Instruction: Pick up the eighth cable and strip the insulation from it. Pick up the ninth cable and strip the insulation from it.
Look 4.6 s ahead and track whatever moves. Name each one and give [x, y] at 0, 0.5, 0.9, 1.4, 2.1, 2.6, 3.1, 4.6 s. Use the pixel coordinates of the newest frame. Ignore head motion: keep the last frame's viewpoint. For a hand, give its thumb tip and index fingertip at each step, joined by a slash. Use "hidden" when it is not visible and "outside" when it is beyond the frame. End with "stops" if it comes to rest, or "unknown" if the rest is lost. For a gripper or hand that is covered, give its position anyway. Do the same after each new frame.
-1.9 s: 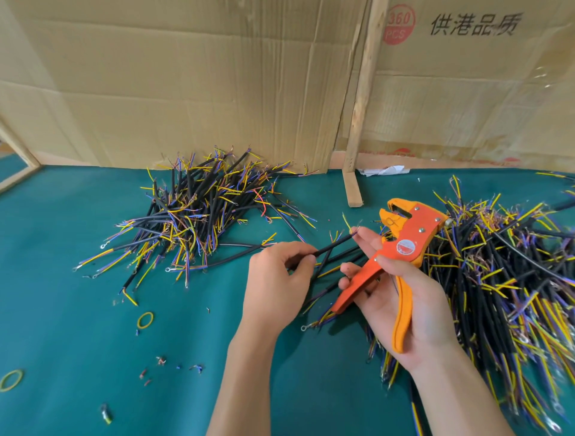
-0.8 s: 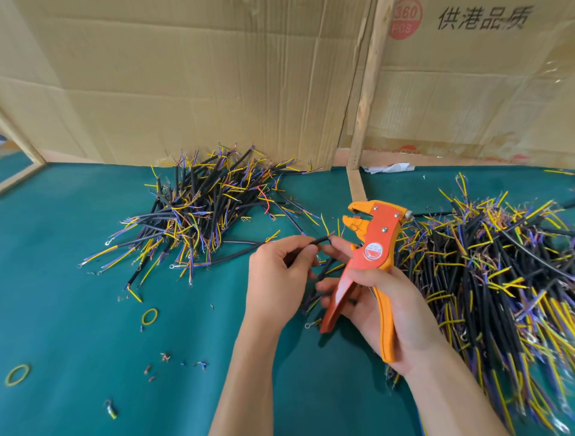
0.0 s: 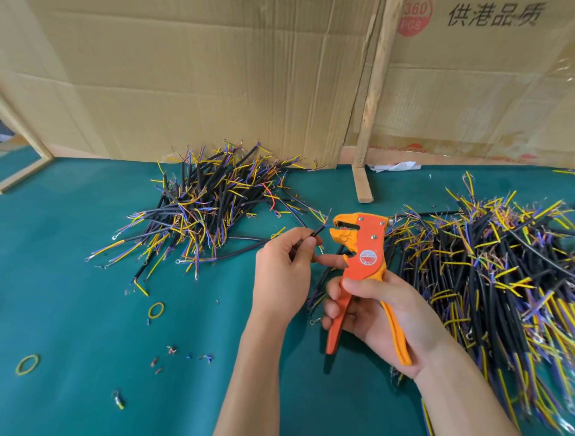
orange wire stripper: [367, 259] [382, 255] [368, 257] [364, 260] [381, 249] [391, 249] [382, 254] [365, 261]
black cable with yellow and purple wires: [295, 250] [290, 247] [286, 249] [289, 253] [294, 214] stops
black cable with yellow and purple wires: [234, 253] [234, 253] [234, 253] [234, 253] [234, 253] [248, 268] [288, 252] [286, 249]
left hand: [308, 239]/[320, 246] [306, 238]/[318, 236] [303, 240]/[309, 231] [307, 247]/[313, 236] [281, 257]/[279, 234] [264, 260]/[276, 249] [309, 240]/[310, 232] [308, 235]/[314, 230]
right hand: [338, 284]/[315, 263] [350, 259]/[332, 256] [338, 280]/[316, 268] [325, 285]/[315, 276] [368, 270]/[335, 247] [362, 267]/[348, 239] [353, 263]/[328, 250] [341, 289]/[314, 270]

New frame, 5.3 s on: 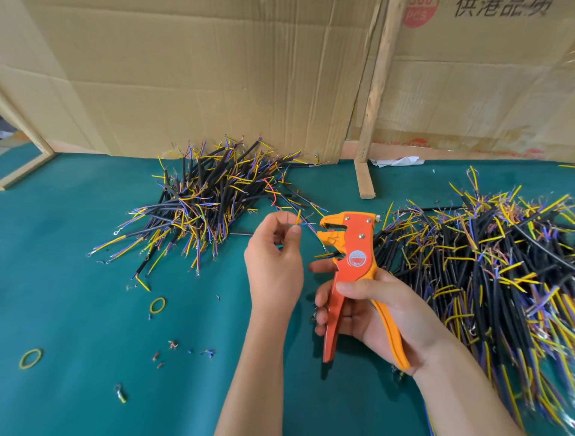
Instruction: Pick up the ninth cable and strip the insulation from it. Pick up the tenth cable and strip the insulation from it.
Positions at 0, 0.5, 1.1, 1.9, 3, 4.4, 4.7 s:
orange wire stripper: [357, 260] [363, 257] [369, 254] [359, 261] [431, 245] [384, 250] [371, 257]
black cable with yellow and purple wires: [241, 234] [241, 234] [241, 234] [241, 234] [241, 234] [281, 234] [279, 234]
left hand: [293, 226]/[299, 224] [303, 231]/[310, 228] [299, 227]/[307, 231] [310, 229]/[313, 237] [338, 260]/[359, 247] [292, 228]/[296, 227] [291, 220]/[294, 224]
right hand: [332, 291]/[307, 272] [339, 248]/[319, 272] [342, 272]/[320, 264] [330, 282]/[311, 276] [405, 234]/[386, 226] [358, 262]/[332, 250] [344, 268]/[319, 258]

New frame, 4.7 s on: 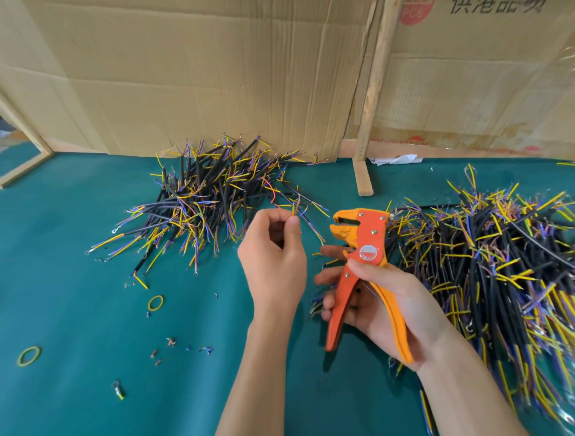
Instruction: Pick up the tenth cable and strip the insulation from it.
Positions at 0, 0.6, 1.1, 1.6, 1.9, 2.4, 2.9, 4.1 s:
orange wire stripper: [367, 254] [362, 250] [362, 251] [358, 259] [360, 258] [369, 248] [358, 253] [381, 246]
black cable with yellow and purple wires: [277, 231] [283, 237] [284, 237] [284, 236] [285, 238] [287, 242] [282, 239] [248, 217]
left hand: [288, 218]/[291, 222] [301, 228]/[304, 232] [296, 231]/[310, 228] [293, 229]/[308, 224] [292, 231]/[307, 228] [299, 231]/[309, 226] [291, 227]/[299, 229] [255, 255]/[269, 235]
right hand: [341, 265]/[316, 255] [345, 269]/[321, 244] [346, 267]/[319, 249] [342, 292]/[317, 262] [338, 277]/[314, 265] [343, 253]/[321, 251] [334, 278]/[312, 264] [355, 259]/[334, 245]

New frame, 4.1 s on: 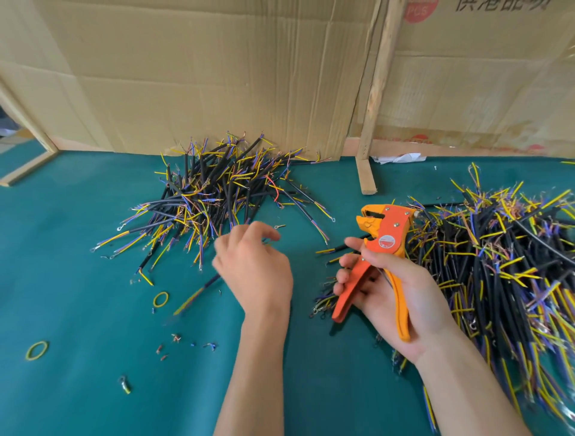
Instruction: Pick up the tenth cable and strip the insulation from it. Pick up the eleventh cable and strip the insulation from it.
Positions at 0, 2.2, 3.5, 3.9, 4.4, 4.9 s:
orange wire stripper: [385, 244] [450, 229] [386, 239] [392, 239] [393, 240] [382, 242]
black cable with yellow and purple wires: hidden [388, 227] [317, 242] [323, 250] [317, 263] [313, 270]
left hand: [259, 253]/[273, 233] [362, 238]/[367, 233] [321, 243]/[336, 231] [332, 251]/[342, 239] [330, 245]/[336, 236] [325, 240]/[327, 236]
right hand: [360, 256]/[338, 242] [427, 233]/[383, 219] [361, 262]/[339, 231] [369, 257]/[345, 230] [374, 254]/[341, 230] [361, 258]/[335, 230]

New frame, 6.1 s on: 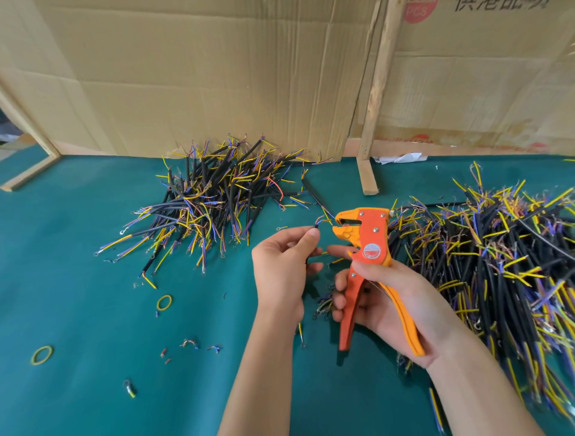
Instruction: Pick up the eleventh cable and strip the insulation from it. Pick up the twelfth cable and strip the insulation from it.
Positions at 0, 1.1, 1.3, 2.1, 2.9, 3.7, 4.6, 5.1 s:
orange wire stripper: [371, 253] [367, 254] [366, 255] [371, 256] [426, 242] [385, 244] [407, 237] [360, 254]
black cable with yellow and purple wires: [304, 265] [300, 260] [299, 255] [299, 249] [305, 246] hidden hidden hidden
black cable with yellow and purple wires: [314, 193] [314, 193] [314, 193] [314, 193] [314, 193] [307, 193] [345, 257] [315, 290]
left hand: [316, 231]/[318, 234] [315, 235]/[314, 229] [318, 237]/[317, 229] [320, 242]/[323, 233] [314, 245]/[318, 239] [325, 205]/[311, 207] [329, 278]/[322, 288] [318, 241]/[337, 252]
right hand: [343, 265]/[324, 251] [342, 270]/[316, 265] [342, 271]/[314, 267] [346, 266]/[323, 269] [399, 233]/[372, 223] [359, 263]/[341, 241] [393, 246]/[358, 227] [345, 273]/[313, 250]

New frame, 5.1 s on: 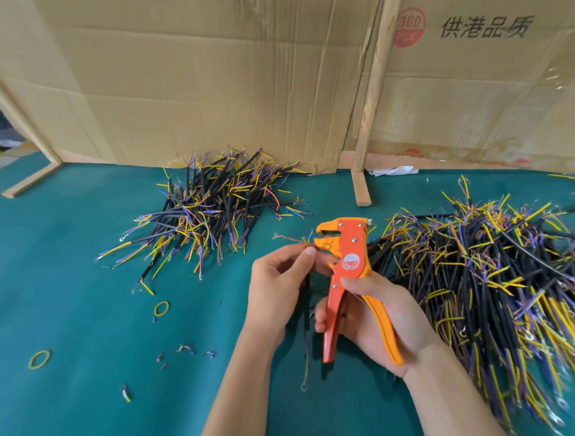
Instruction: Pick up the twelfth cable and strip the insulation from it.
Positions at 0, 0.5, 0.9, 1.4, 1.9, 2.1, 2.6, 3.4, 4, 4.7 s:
orange wire stripper: [350, 263] [363, 262] [350, 273] [355, 270] [362, 265] [360, 265] [364, 257] [354, 263] [351, 267] [348, 263]
black cable with yellow and purple wires: [307, 297] [293, 288] [286, 283] [289, 282] [291, 281] [291, 281] [283, 279] stops
left hand: [312, 250]/[330, 261] [292, 253]/[298, 245] [291, 251]/[297, 248] [298, 255]/[305, 254] [303, 254]/[308, 254] [305, 253]/[309, 255] [292, 250]/[297, 251] [299, 253]/[305, 255] [297, 250]/[301, 254] [299, 247]/[301, 252]
right hand: [336, 281]/[307, 259] [342, 266]/[321, 253] [329, 294]/[310, 279] [334, 301]/[313, 277] [335, 267]/[311, 272] [329, 266]/[306, 269] [351, 278]/[330, 253] [319, 291]/[321, 291] [331, 303]/[318, 285] [311, 279]/[333, 296]

